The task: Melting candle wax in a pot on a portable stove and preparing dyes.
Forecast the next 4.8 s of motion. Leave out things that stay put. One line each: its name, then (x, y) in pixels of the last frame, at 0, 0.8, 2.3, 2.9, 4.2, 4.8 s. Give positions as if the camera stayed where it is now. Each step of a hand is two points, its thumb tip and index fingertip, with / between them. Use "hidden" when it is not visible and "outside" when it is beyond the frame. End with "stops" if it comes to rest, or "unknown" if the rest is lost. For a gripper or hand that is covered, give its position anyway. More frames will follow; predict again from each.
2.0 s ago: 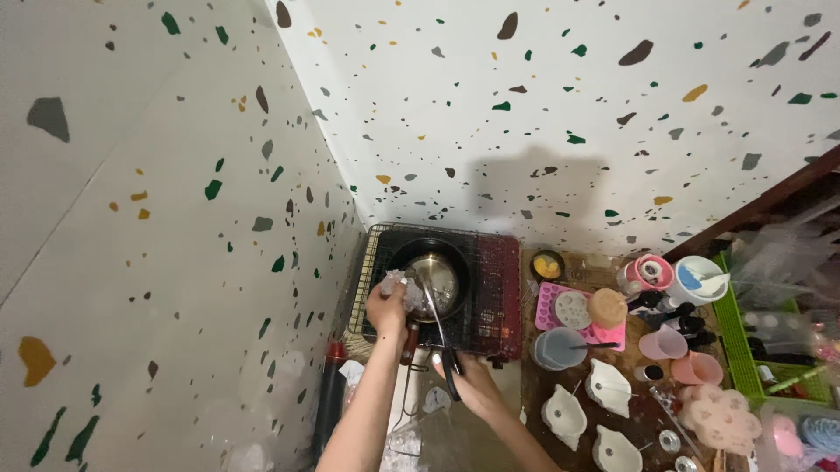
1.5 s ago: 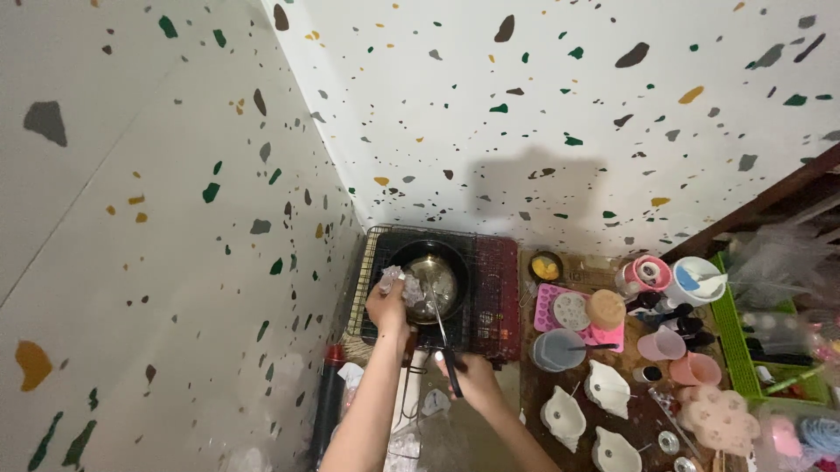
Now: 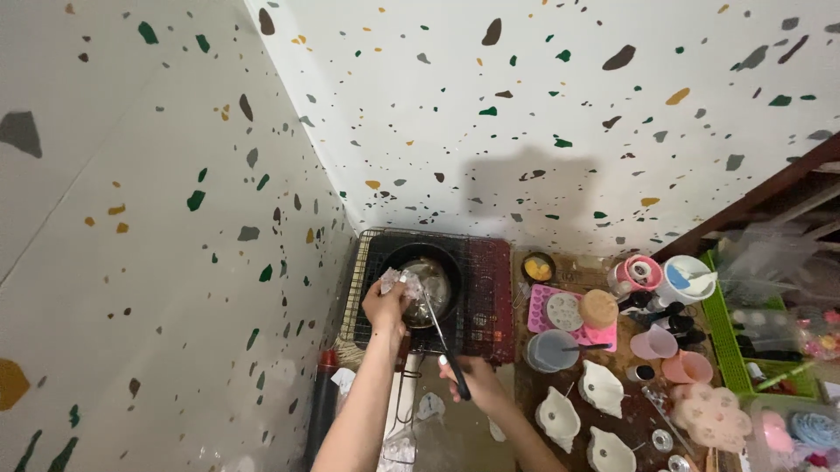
clear gel wax chunk: (402, 283) (412, 291) (411, 288) (412, 285) (410, 267) (415, 282)
left hand: (402, 281)/(387, 278) (413, 292)/(404, 285) (406, 286)/(403, 278) (406, 285)/(408, 279) (401, 264)/(405, 264) (402, 275)/(410, 269)

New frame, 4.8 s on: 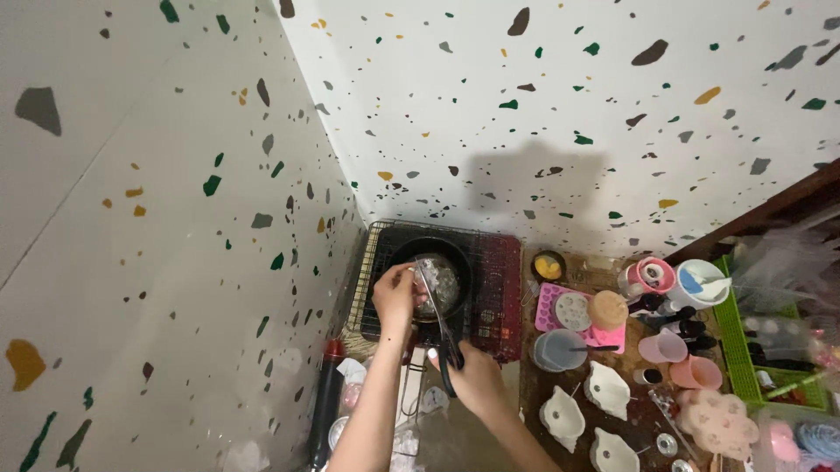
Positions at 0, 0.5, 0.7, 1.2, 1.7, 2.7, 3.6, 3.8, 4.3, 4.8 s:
black-handled scissors: (442, 330) (443, 335) (448, 337) (450, 340) (449, 343) (440, 343) (522, 420) (511, 466) (479, 445) (469, 455)
left hand: (409, 269)/(416, 264) (414, 273)/(412, 273) (403, 269)/(409, 265) (416, 279)/(419, 276) (411, 283)/(412, 275) (412, 282)/(413, 278) (387, 298)/(387, 285) (369, 357)/(371, 359) outside outside/(379, 451)
right hand: (431, 354)/(456, 367) (434, 354)/(456, 378) (438, 350)/(449, 374) (443, 358)/(456, 370) (441, 356)/(446, 371) (432, 358)/(443, 375) (517, 434)/(519, 445) (515, 471)/(521, 466) (485, 459)/(493, 457) (438, 443)/(430, 438)

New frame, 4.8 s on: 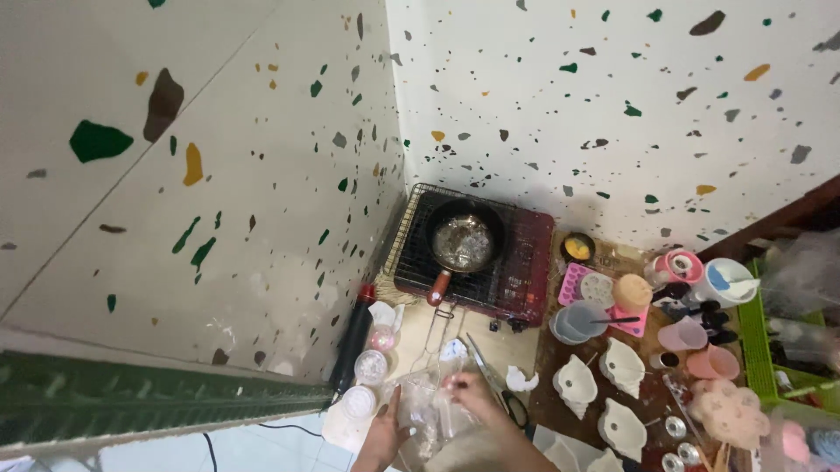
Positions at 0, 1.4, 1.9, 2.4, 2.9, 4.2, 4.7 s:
black-handled scissors: (492, 384) (492, 384) (492, 384) (492, 384) (492, 384) (513, 381) (480, 294)
clear gel wax chunk: hidden hidden hidden hidden hidden (440, 321) (455, 246)
clear plastic bag of gel wax: (428, 408) (424, 406) (422, 410) (428, 401) (427, 395) (417, 381) (417, 381)
left hand: (410, 433)/(395, 384) (398, 406)/(399, 381) (398, 410)/(399, 381) (396, 403)/(398, 377) (435, 393)/(451, 403) (434, 316)/(441, 302) (450, 243)/(452, 237)
right hand: (449, 389)/(442, 384) (438, 405)/(439, 396) (437, 404)/(433, 382) (451, 406)/(451, 402) (474, 417)/(477, 395) (525, 428)/(527, 403) (478, 321)/(489, 316)

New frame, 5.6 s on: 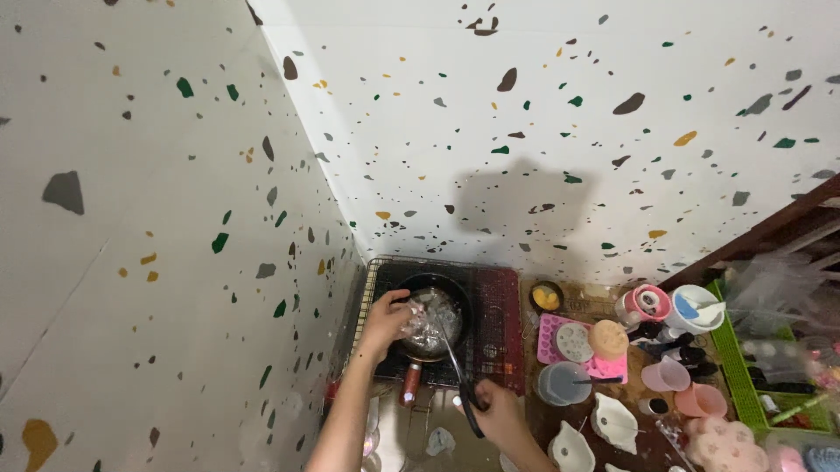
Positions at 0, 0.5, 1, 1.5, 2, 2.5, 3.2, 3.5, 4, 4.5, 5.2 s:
black-handled scissors: (458, 371) (446, 367) (447, 372) (441, 367) (446, 370) stops
left hand: (412, 312)/(407, 292) (419, 317)/(408, 297) (414, 316)/(405, 298) (412, 311)/(405, 302) (420, 317)/(417, 301) (412, 309)/(415, 302) (417, 320)/(418, 304) (414, 318)/(412, 301) (417, 316)/(416, 304) (415, 315)/(417, 308) (417, 319)/(417, 312)
right hand: (460, 402)/(473, 404) (442, 399)/(459, 398) (448, 398)/(457, 401) (439, 402)/(457, 403) (444, 399)/(458, 407) (452, 402)/(454, 403) (447, 400)/(455, 398) (448, 405)/(452, 408) (440, 404)/(451, 404) stops

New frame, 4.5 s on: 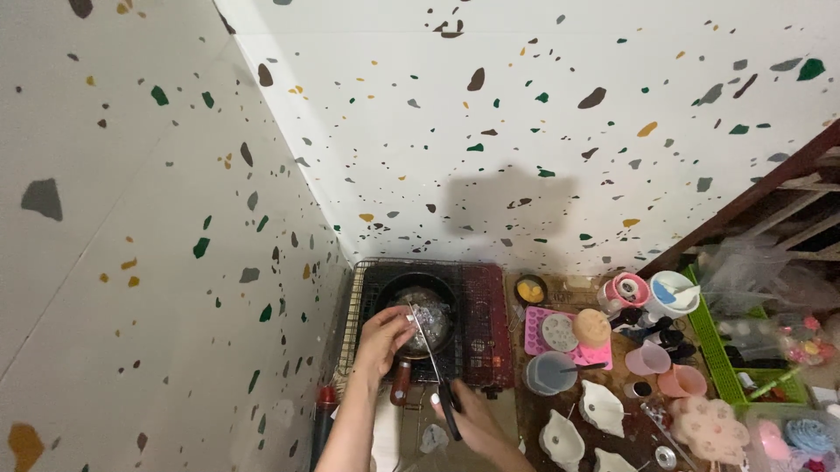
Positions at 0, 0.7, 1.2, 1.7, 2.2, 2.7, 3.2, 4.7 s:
black-handled scissors: (437, 372) (438, 372) (431, 370) (438, 376) (434, 375) (498, 426) (486, 435) (484, 442)
left hand: (406, 315)/(407, 308) (408, 319)/(407, 313) (405, 318)/(407, 312) (401, 318)/(402, 309) (400, 317)/(402, 311) (387, 303)/(388, 300) (366, 456)/(372, 461) outside
right hand: (433, 399)/(447, 405) (436, 400)/(442, 403) (425, 399)/(445, 407) (432, 401)/(442, 404) (428, 400)/(440, 408) (497, 450)/(497, 450) (484, 470)/(504, 468) outside

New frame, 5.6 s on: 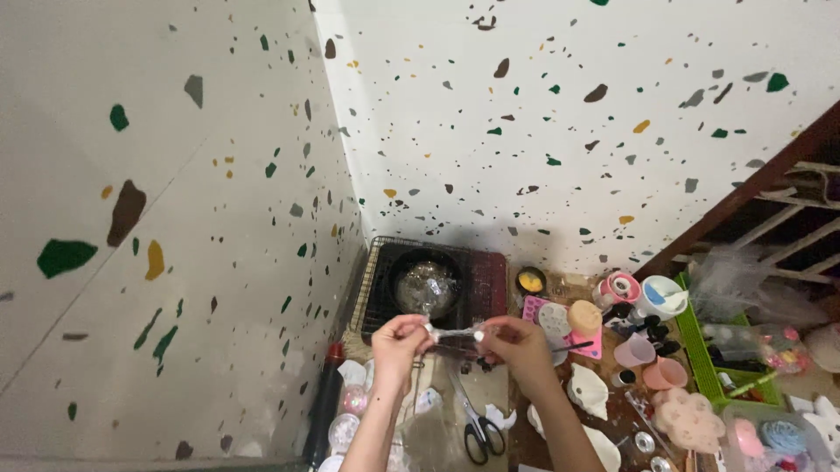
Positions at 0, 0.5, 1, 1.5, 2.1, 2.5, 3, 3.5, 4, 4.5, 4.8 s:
small clear gel wax piece: (454, 336) (452, 301) (445, 294) (438, 278) hidden hidden hidden hidden hidden hidden hidden
clear plastic bag of gel wax: (420, 448) (420, 448) (420, 448) (420, 448) (420, 448) (409, 467) outside outside outside outside outside
left hand: (426, 329)/(427, 320) (448, 302)/(450, 298) (438, 290)/(441, 285) (416, 264)/(414, 260) (398, 286)/(397, 290) (379, 455)/(376, 454) outside outside outside/(391, 471) outside/(390, 467) outside/(386, 461)
right hand: (482, 340)/(480, 331) (451, 307)/(456, 289) (447, 295)/(448, 283) (462, 277)/(462, 269) (477, 387)/(473, 383) (441, 443)/(435, 442) (399, 468)/(401, 443) (399, 467)/(404, 441) (415, 463)/(418, 454) (425, 469)/(425, 462) (437, 467)/(437, 464)

